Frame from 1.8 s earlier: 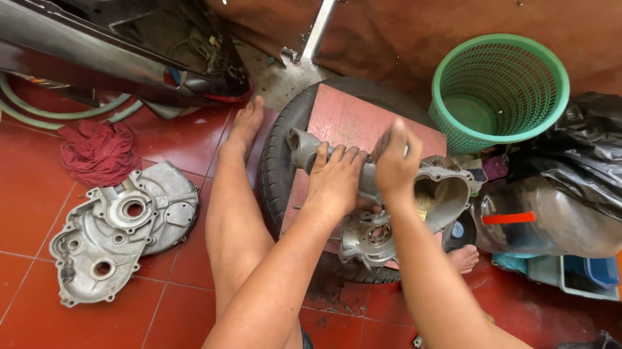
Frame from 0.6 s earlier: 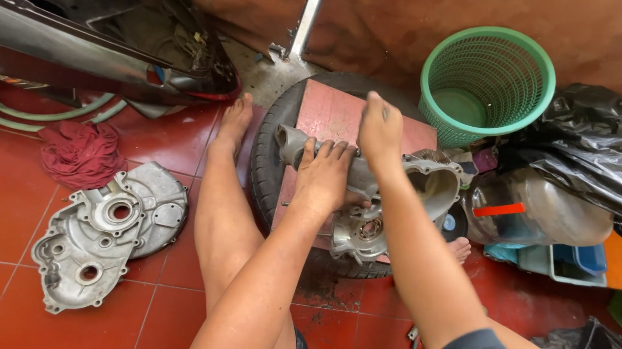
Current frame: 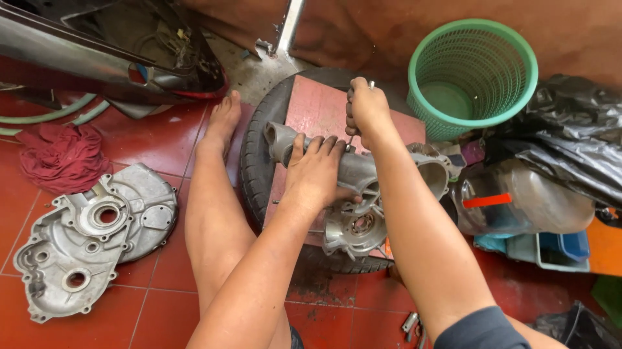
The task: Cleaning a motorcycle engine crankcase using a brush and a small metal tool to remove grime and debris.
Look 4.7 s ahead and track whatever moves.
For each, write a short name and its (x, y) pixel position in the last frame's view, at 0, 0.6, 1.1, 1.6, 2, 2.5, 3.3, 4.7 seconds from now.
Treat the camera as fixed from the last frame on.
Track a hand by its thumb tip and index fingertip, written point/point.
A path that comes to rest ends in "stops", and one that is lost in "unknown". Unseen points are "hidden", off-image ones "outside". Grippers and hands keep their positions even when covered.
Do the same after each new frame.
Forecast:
small silver wrench: (360, 114) (363, 119) (357, 117) (357, 117) (365, 104) (357, 117) (335, 156) (334, 163)
left hand: (358, 200)/(342, 143) (358, 201)/(340, 143) (356, 204)/(340, 144) (357, 202)/(342, 141) (359, 198)/(344, 143) (357, 199)/(342, 141) (335, 199)/(327, 159) (323, 194)/(319, 149)
right hand: (355, 81)/(354, 102) (363, 81)/(364, 99) (352, 83)/(351, 103) (350, 88)/(343, 116) (348, 95)/(347, 125) (349, 87)/(348, 117) (326, 128)/(324, 147) (332, 127)/(324, 152)

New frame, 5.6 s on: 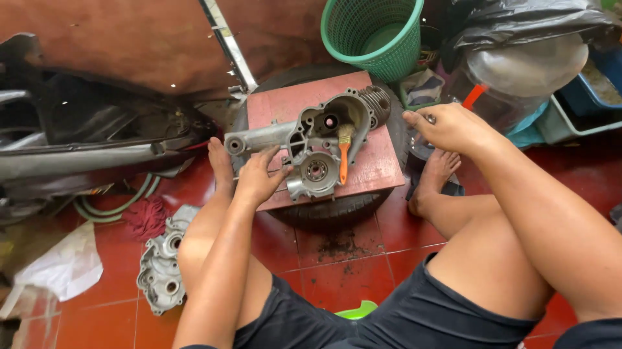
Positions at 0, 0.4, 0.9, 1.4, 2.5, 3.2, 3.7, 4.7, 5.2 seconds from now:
small silver wrench: (429, 119) (399, 147) (347, 168) (315, 184) hidden hidden hidden hidden hidden
aluminium crankcase with long arm and studs: (309, 139) (309, 139) (309, 139) (297, 147) stops
left hand: (292, 168)/(279, 149) (280, 194)/(280, 175) (286, 194)/(289, 174) (278, 174)/(276, 164) (285, 177)/(285, 165) (281, 177)/(283, 170) (278, 184)/(282, 173) (287, 181)/(287, 170) (291, 183)/(288, 175)
right hand: (411, 113)/(416, 129) (389, 157)/(386, 151) (349, 180)/(352, 184) (322, 189)/(323, 189) (314, 189)/(316, 191) (308, 180)/(310, 177) (324, 185)/(327, 183) (315, 193)/(317, 190) (305, 190)/(309, 189)

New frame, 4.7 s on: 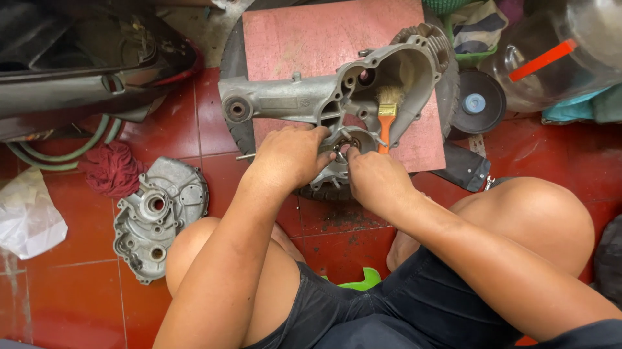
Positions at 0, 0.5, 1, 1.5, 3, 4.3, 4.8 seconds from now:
left hand: (325, 155)/(324, 134) (329, 155)/(322, 139) (314, 148)/(314, 130) (317, 156)/(319, 131) (323, 152)/(328, 129) (312, 146)/(320, 130) (318, 144)/(322, 129)
right hand: (359, 171)/(360, 166) (347, 166)/(350, 163) (351, 150)/(354, 152) (375, 166)/(382, 160) (360, 171)/(362, 169) (358, 156)/(357, 153) (344, 155)/(349, 159)

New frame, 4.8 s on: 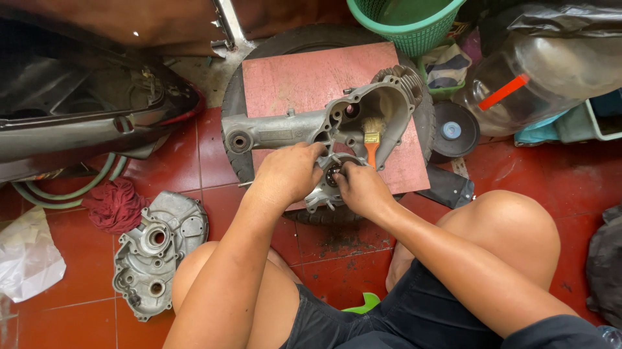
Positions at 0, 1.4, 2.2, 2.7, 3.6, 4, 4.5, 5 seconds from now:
small silver wrench: hidden (342, 213) (326, 184) (314, 177) (311, 176) (320, 178) (330, 190) (330, 180)
left hand: (315, 169)/(318, 155) (346, 206)/(338, 210) (328, 202)/(329, 207) (314, 194)/(321, 199) (308, 194)/(320, 199) (315, 197)/(326, 203) (345, 200)/(345, 201) (312, 193)/(309, 183)
right hand: (339, 177)/(344, 180) (348, 202)/(336, 189) (350, 193)/(348, 185) (331, 197)/(333, 192) (335, 184)/(343, 184) (344, 192)/(343, 178) (335, 195)/(336, 195) (343, 183)/(340, 179)

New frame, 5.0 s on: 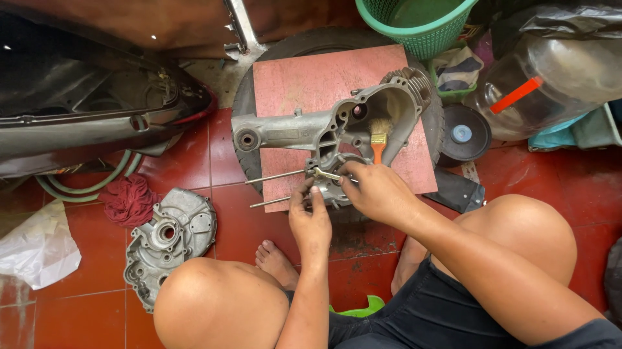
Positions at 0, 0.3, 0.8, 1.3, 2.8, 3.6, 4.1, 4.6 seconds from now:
small silver wrench: (333, 176) (338, 177) (327, 174) (326, 177) (315, 175) (358, 158) (361, 140) (358, 134)
left hand: (315, 190)/(314, 180) (321, 188)/(317, 179) (319, 186)/(314, 174) (322, 186)/(313, 172) (326, 192)/(316, 172) (325, 196)/(318, 176) (338, 193)/(341, 183) (341, 189)/(345, 184)
right hand: (345, 180)/(344, 177) (345, 188)/(337, 175) (347, 183)/(336, 176) (343, 188)/(336, 184) (330, 184)/(325, 179) (364, 166)/(360, 156) (372, 146)/(364, 140) (366, 140)/(362, 138)

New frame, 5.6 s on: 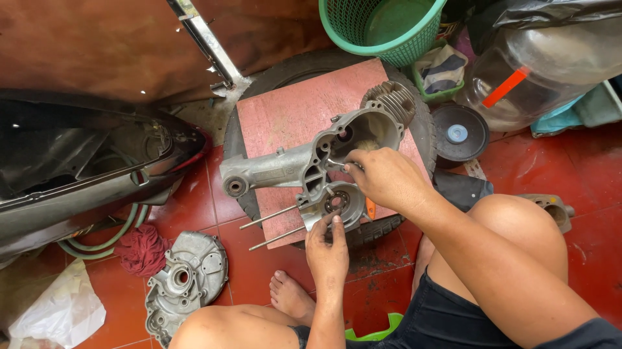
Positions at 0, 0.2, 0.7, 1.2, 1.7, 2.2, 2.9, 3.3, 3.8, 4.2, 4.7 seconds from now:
small silver wrench: (343, 165) (340, 165) (341, 167) (346, 165) (335, 173) stops
right hand: (353, 168)/(353, 165) (355, 171)/(353, 165) (345, 175)/(348, 164) (356, 181)/(360, 166) (353, 190)/(359, 188) (354, 187)/(355, 178) (356, 187)/(349, 180) (355, 185)/(348, 178) (352, 184)/(350, 183) (350, 180)/(349, 180) (348, 180)/(350, 180)

